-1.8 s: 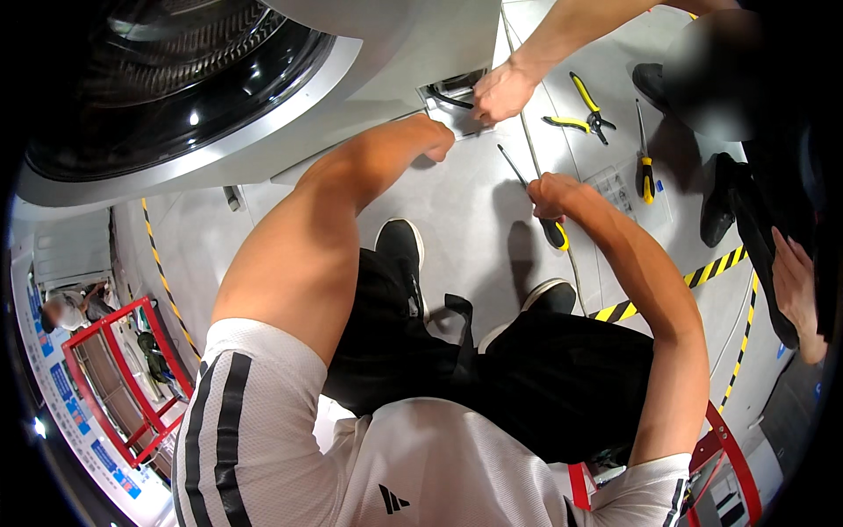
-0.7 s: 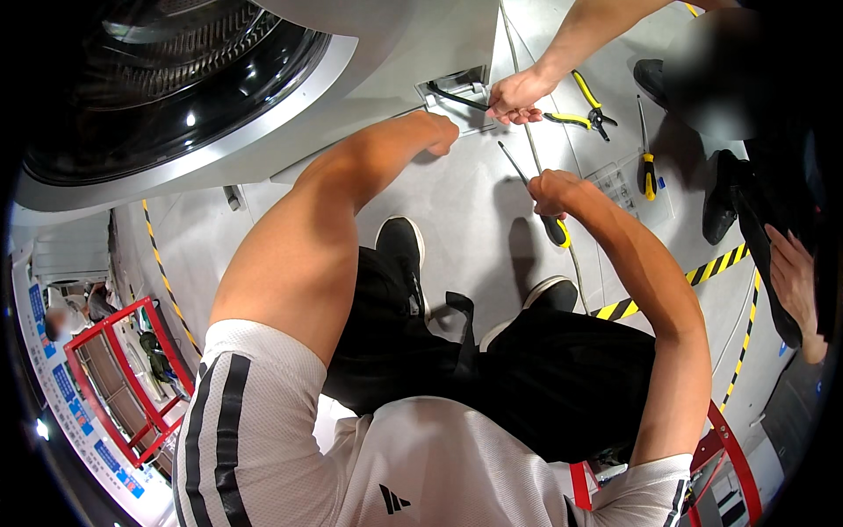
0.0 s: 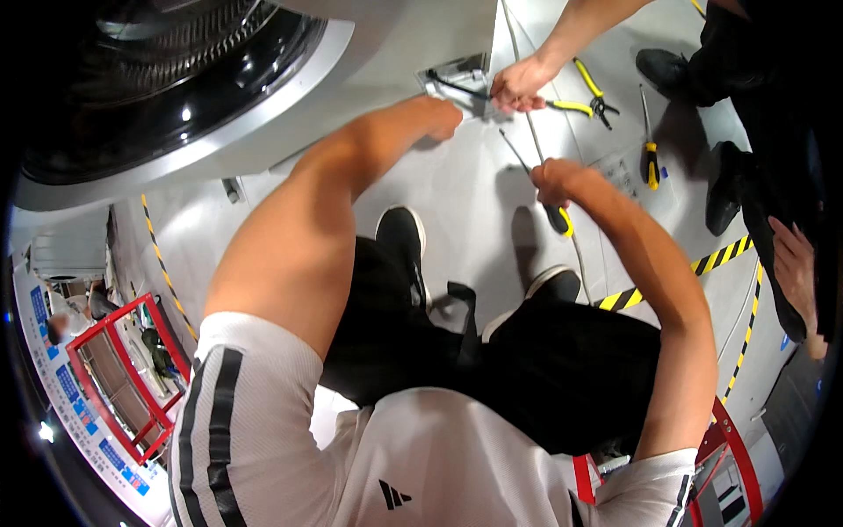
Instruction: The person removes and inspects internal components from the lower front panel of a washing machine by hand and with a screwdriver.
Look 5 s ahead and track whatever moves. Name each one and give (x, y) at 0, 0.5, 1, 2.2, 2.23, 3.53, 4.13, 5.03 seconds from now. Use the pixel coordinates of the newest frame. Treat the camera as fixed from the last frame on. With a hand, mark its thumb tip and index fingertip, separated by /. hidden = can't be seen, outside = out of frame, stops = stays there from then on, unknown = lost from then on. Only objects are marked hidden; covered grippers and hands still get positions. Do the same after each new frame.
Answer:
black rubber drain hose: (458, 87) (458, 87) (466, 118) (427, 82) (428, 81) (436, 86) (483, 83) (473, 75)
small white hose plug: hidden hidden hidden (444, 134) (443, 134) (466, 133) hidden hidden
left hand: (449, 135)/(443, 129) (443, 136)/(440, 129) (440, 125)/(442, 120) (431, 126)/(435, 124) (431, 125)/(436, 124) (419, 129)/(425, 129) (401, 134)/(421, 126) (410, 136)/(427, 127)
right hand: (547, 209)/(549, 204) (544, 203)/(545, 196) (546, 202)/(545, 197) (447, 130)/(441, 146) (448, 130)/(442, 146) (454, 127)/(456, 130) (435, 78)/(446, 70) (443, 74)/(445, 60)

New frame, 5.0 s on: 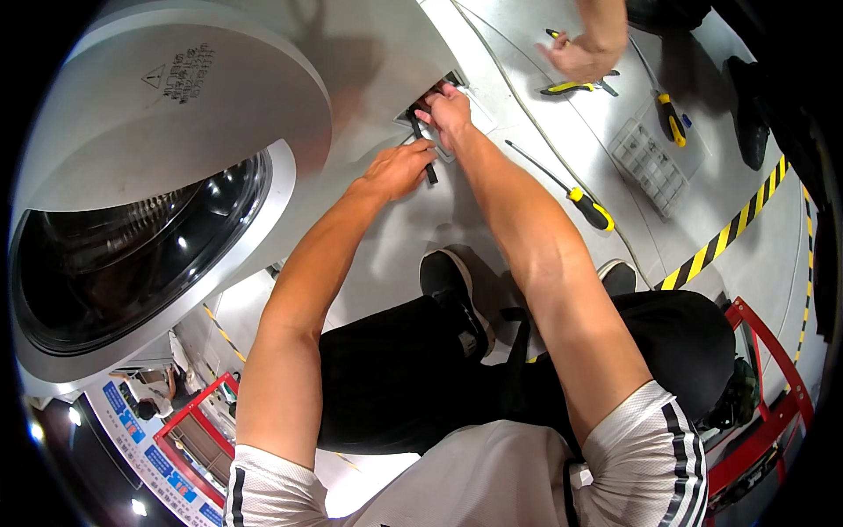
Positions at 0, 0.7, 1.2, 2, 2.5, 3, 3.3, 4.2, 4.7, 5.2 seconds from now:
right hand: (427, 96)/(424, 80) (424, 80)/(418, 87) (427, 96)/(428, 94) (424, 87)/(424, 95) (425, 89)/(419, 94) (431, 84)/(426, 85) (430, 85)/(426, 87) (439, 118)/(456, 108) (448, 128)/(459, 123) (448, 133)/(451, 127)

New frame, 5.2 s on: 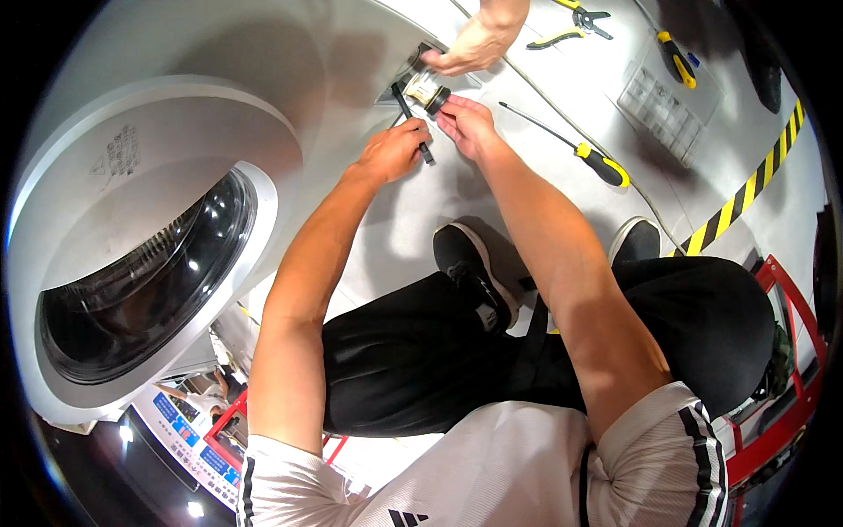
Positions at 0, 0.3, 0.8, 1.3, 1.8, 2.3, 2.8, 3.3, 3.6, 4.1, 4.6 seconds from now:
black rubber drain hose: (407, 113) (407, 113) (427, 150) (407, 111) stops

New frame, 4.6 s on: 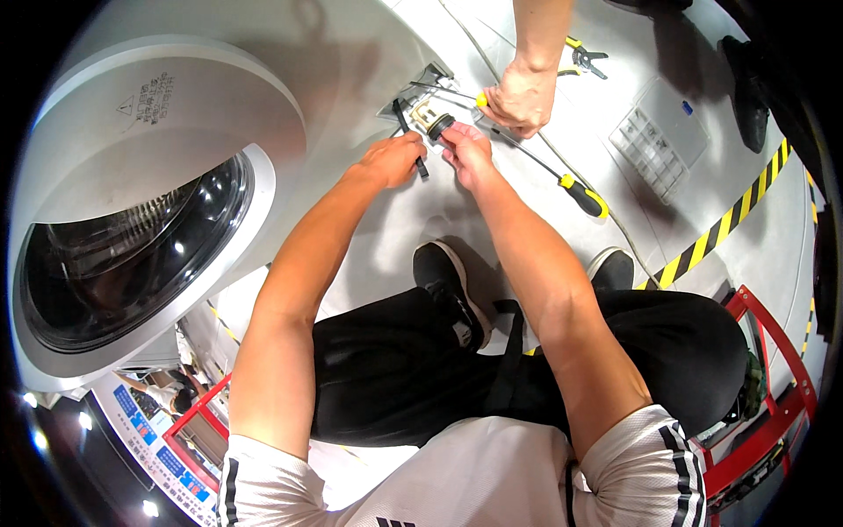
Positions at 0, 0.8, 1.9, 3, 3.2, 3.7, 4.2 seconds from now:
drain pump filter with black cap: (432, 120) (430, 127) (430, 126) (429, 94) (427, 94) (424, 90) (428, 85)
right hand: (442, 129)/(447, 125) (440, 135)/(445, 131) (440, 134)/(446, 131) (433, 100)/(441, 99) (432, 100)/(440, 98) (425, 89)/(433, 88) (423, 89)/(432, 89)

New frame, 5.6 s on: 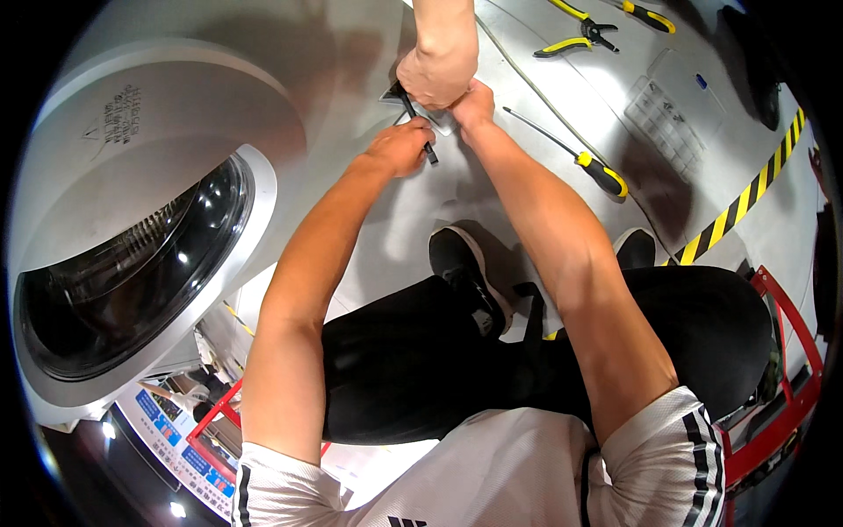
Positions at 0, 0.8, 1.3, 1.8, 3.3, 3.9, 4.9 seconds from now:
left hand: (418, 155)/(428, 143) (419, 150)/(427, 141) (419, 151)/(427, 142) (418, 155)/(425, 143) (399, 192)/(406, 161) (418, 189)/(419, 166) (418, 160)/(424, 154)
right hand: (446, 84)/(448, 83) (477, 104)/(468, 117) (478, 118)/(472, 131) (465, 123)/(466, 136) (447, 346)/(446, 334) (448, 332)/(446, 318) (453, 295)/(454, 285)

